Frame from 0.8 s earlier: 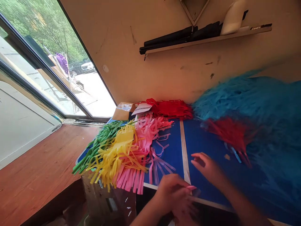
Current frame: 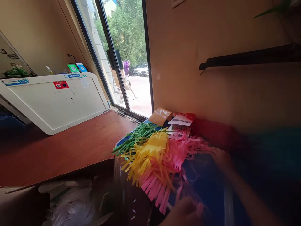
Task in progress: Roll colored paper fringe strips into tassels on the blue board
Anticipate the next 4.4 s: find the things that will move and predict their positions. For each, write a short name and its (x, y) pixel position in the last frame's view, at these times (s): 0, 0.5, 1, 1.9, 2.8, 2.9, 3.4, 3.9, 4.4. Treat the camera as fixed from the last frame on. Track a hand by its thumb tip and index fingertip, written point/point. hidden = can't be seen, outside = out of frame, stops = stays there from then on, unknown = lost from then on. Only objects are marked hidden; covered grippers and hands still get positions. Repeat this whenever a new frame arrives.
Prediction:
pink paper tassel: (198, 212) (229, 220) outside outside outside outside outside outside outside
left hand: (205, 209)/(199, 214) (246, 198)/(237, 201) (245, 185)/(240, 193) (252, 195)/(247, 198) (249, 203)/(248, 207) (250, 204)/(249, 208) (252, 205)/(252, 212) (250, 202)/(249, 210) (249, 204)/(248, 209)
right hand: (213, 152)/(209, 153) (253, 187)/(249, 188) (257, 192)/(250, 191) (257, 198)/(253, 193) (254, 203)/(251, 199) (254, 204)/(252, 200) (256, 201)/(253, 194) (253, 201)/(250, 196) (253, 202)/(250, 196)

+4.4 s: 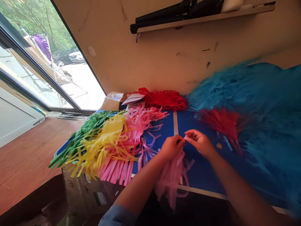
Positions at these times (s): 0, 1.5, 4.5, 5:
pink paper tassel: (173, 171) (175, 171) (230, 116) (230, 116)

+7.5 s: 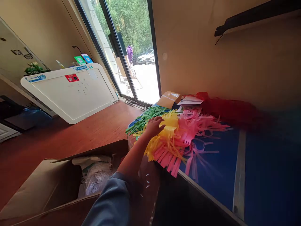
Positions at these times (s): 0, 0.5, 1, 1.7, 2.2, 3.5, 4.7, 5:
yellow fringed paper sheet: (169, 123) (159, 107) (240, 161) (269, 186) (275, 179) (248, 156) (254, 166) (252, 163)
left hand: (163, 126)/(164, 122) (152, 97)/(156, 100) (252, 172)/(249, 169) (255, 192)/(239, 163) (231, 159)/(242, 160) (251, 193)/(247, 168) (246, 184)/(241, 172) (244, 180)/(246, 172)

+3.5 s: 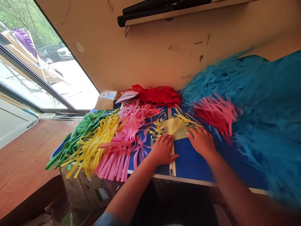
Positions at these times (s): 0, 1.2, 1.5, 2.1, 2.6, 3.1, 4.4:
yellow fringed paper sheet: (176, 128) (180, 133) (177, 133) (173, 126) (175, 132) (173, 132) (185, 152)
left hand: (180, 156)/(175, 138) (176, 151)/(173, 144) (175, 148)/(175, 142) (167, 138)/(171, 135) (171, 142)/(173, 141) (171, 144)/(172, 143) (183, 167)/(180, 161)
right hand: (190, 133)/(191, 129) (200, 129)/(203, 131) (184, 142)/(183, 137) (172, 145)/(169, 137) (213, 131)/(222, 122) (183, 143)/(177, 143) (194, 163)/(194, 167)

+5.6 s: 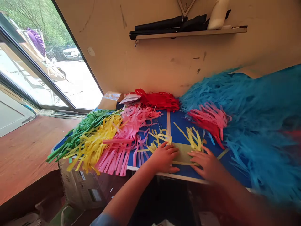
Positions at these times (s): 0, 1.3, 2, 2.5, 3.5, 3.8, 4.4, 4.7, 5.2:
yellow fringed paper sheet: (182, 153) (180, 148) (185, 146) (181, 150) (179, 149) (179, 148) (180, 147) (179, 148) (183, 147)
left hand: (180, 171)/(180, 153) (172, 144)/(169, 145) (181, 142)/(177, 132) (175, 145)/(171, 144) (171, 142)/(168, 144) (171, 141)/(167, 143) (185, 163)/(186, 150) (176, 173)/(175, 152) (192, 170)/(186, 146)
right hand: (192, 164)/(190, 163) (192, 144)/(193, 148) (193, 141)/(194, 145) (191, 143)/(191, 146) (193, 145)/(193, 150) (193, 145)/(193, 150) (193, 145)/(193, 144) stops

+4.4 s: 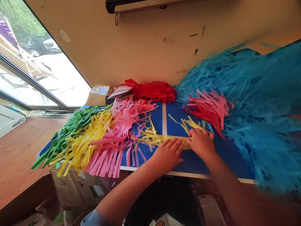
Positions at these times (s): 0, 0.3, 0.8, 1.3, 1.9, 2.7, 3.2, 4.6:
yellow fringed paper sheet: (176, 142) (176, 143) (180, 142) (179, 143) (178, 145) (179, 148) (173, 145) (177, 160)
left hand: (182, 159)/(183, 145) (174, 171)/(172, 148) (190, 166)/(183, 141) (179, 171)/(183, 146) (173, 170)/(168, 141) (170, 151)/(167, 143) (167, 143)/(166, 140) (166, 174)/(171, 168)
right hand: (191, 138)/(190, 137) (191, 138)/(190, 137) (191, 137)/(190, 137) (183, 146)/(183, 131) (186, 163)/(188, 143) (194, 148)/(192, 142) (182, 139)/(181, 141) (252, 160)/(265, 149)

